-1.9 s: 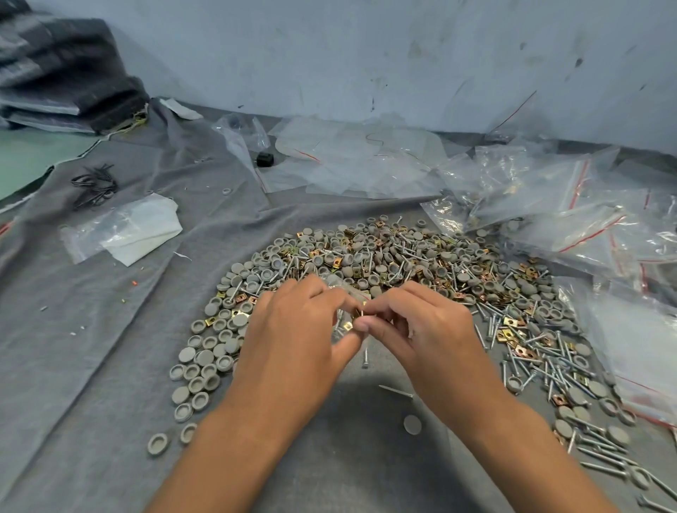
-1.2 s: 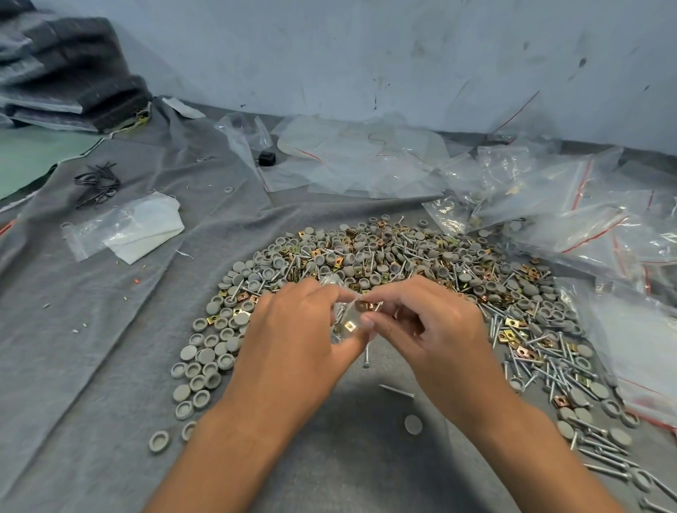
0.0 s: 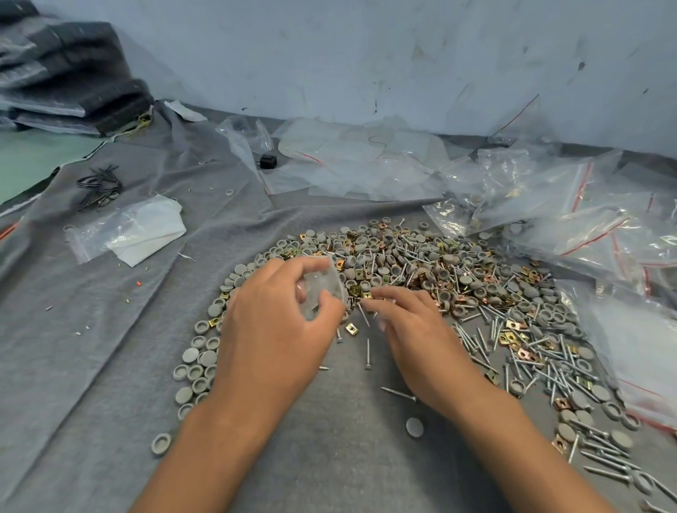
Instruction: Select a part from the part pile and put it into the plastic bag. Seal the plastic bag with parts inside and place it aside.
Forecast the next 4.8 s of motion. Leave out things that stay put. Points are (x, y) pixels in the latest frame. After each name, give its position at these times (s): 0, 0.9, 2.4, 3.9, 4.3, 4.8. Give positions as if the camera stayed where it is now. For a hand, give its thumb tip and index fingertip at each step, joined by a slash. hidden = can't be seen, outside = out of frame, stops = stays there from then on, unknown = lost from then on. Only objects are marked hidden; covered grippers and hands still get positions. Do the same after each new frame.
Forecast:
clear zip bag: (322, 291) (321, 288) (342, 311) (372, 299) (376, 304) (376, 316)
left hand: (330, 290)/(335, 261) (334, 284)/(339, 257) (364, 314)/(361, 278) (390, 323)/(384, 276) (366, 279)/(349, 254) (357, 272)/(350, 260)
right hand: (383, 319)/(363, 294) (377, 320)/(380, 309) (388, 284)/(384, 271) (410, 273)/(407, 276) (425, 267)/(422, 280) (416, 275)/(409, 282)

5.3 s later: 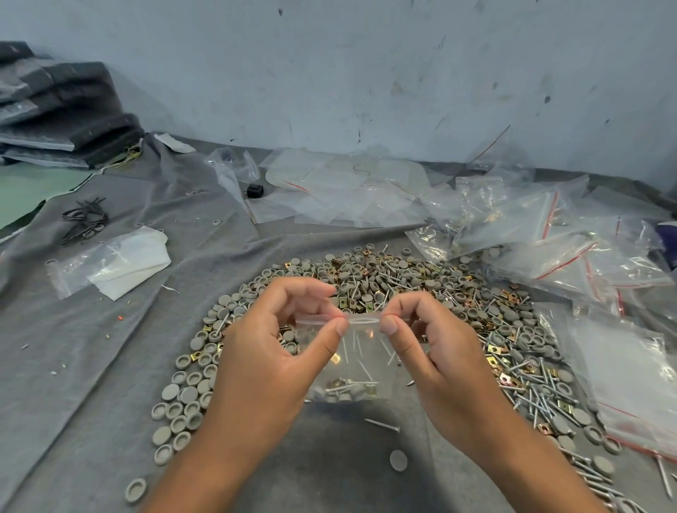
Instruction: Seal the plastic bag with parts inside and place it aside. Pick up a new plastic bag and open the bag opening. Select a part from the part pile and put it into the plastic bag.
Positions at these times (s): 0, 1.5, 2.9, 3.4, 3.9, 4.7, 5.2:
clear zip bag: (344, 360) (360, 366) (484, 224) stops
clear zip bag with red strip: hidden hidden (648, 392) (536, 405) (353, 331) (365, 331) (359, 302)
silver screw: (383, 425) (383, 425) (383, 425) (383, 425) (383, 425) (383, 425) (381, 399)
left hand: (345, 320)/(330, 290) (356, 332)/(335, 293) (329, 310)/(318, 279) (421, 393)/(401, 310) (325, 311)/(285, 283) (326, 325)/(322, 326) (319, 320)/(342, 331)
right hand: (380, 318)/(378, 325) (381, 324)/(376, 322) (650, 369)/(639, 373) (509, 348)/(493, 384) (418, 347)/(410, 321) (379, 352)/(398, 350) (378, 388)/(384, 397)

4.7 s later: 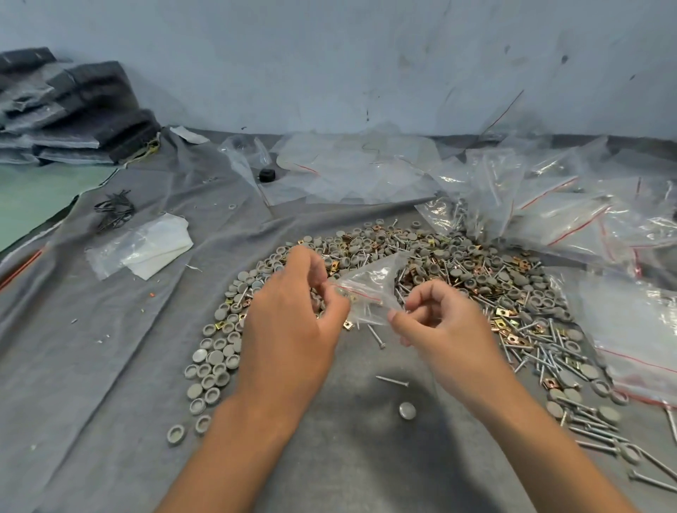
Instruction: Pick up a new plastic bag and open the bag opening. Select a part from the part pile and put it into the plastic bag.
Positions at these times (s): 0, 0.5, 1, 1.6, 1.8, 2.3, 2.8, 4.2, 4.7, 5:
clear zip bag with red strip: (370, 291) (364, 265) (347, 279) (361, 303) (360, 298) (360, 301) (370, 312) (369, 316) (371, 322) (373, 323)
silver screw: (392, 381) (389, 356) (379, 326) hidden hidden hidden hidden hidden hidden hidden
silver screw: hidden hidden hidden hidden (423, 344) (423, 344) (423, 344) (421, 348) (380, 318) hidden
left hand: (333, 285)/(328, 284) (327, 283)/(349, 293) (328, 297)/(337, 269) (364, 318)/(375, 278) (358, 313)/(370, 273) (362, 311)/(369, 276) (379, 322)/(383, 285) (388, 329)/(382, 285) (394, 333)/(387, 291) (393, 335)/(385, 290)
right hand: (385, 312)/(403, 309) (386, 347)/(393, 355) (374, 332)/(378, 330) (377, 310)/(371, 281) (393, 292)/(398, 270) (441, 339)/(450, 334) (447, 337)/(461, 349) (418, 340)/(412, 332) (387, 322)/(380, 316) (387, 307)/(397, 286)

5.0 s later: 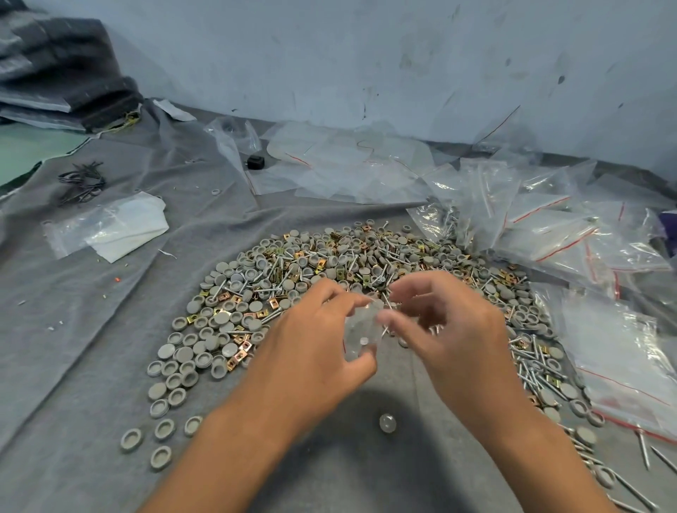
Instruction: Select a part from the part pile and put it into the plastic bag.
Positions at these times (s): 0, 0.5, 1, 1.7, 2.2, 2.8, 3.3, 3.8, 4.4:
clear zip bag with red strip: (361, 330) (353, 321) (352, 321) (352, 322) (347, 321) (343, 330) (341, 321) (344, 319) (364, 354)
silver screw: hidden (382, 335) (388, 306) (378, 305) hidden hidden hidden hidden hidden
gray plastic cap: hidden hidden (413, 345) (413, 345) (415, 343) (417, 342) (418, 344) (418, 348) (372, 340)
left hand: (381, 344)/(376, 296) (373, 336)/(369, 289) (372, 335)/(367, 287) (373, 334)/(367, 285) (367, 351)/(367, 287) (359, 367)/(363, 306) (358, 359)/(364, 291) (360, 355)/(362, 284) (387, 374)/(388, 332)
right hand: (378, 315)/(391, 293) (378, 331)/(381, 325) (395, 310)/(388, 308) (396, 309)/(391, 314) (386, 370)/(389, 364) (408, 340)/(412, 323) (408, 340)/(403, 328) (410, 346)/(411, 339) (365, 366)/(363, 331)

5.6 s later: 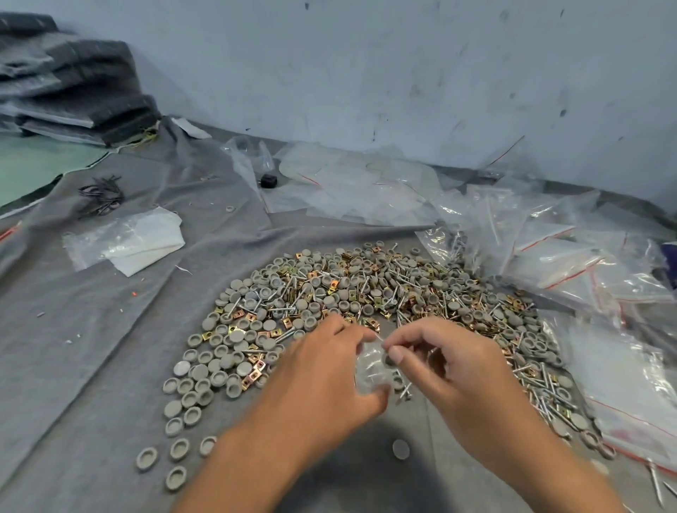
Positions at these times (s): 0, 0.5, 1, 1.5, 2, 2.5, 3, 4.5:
right hand: (385, 360)/(382, 356) (383, 387)/(394, 379) (355, 313)/(346, 297) (365, 294)/(364, 291) (364, 315)/(355, 305) (355, 318)/(355, 320) (385, 373)/(371, 355) (388, 372)/(392, 369)

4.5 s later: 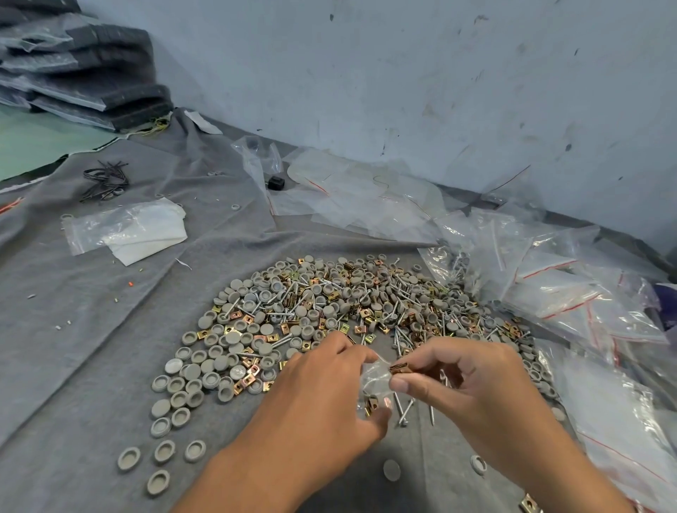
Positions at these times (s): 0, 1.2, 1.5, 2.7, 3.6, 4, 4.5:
left hand: (400, 401)/(391, 345) (400, 401)/(389, 339) (399, 407)/(389, 341) (404, 408)/(393, 344) (409, 417)/(402, 358) (408, 418)/(402, 359) (397, 416)/(402, 359)
right hand: (390, 391)/(394, 388) (366, 334)/(353, 313) (362, 340)/(360, 335) (401, 366)/(406, 364) (409, 369)/(395, 361) (394, 382)/(390, 370) (382, 392)/(387, 395)

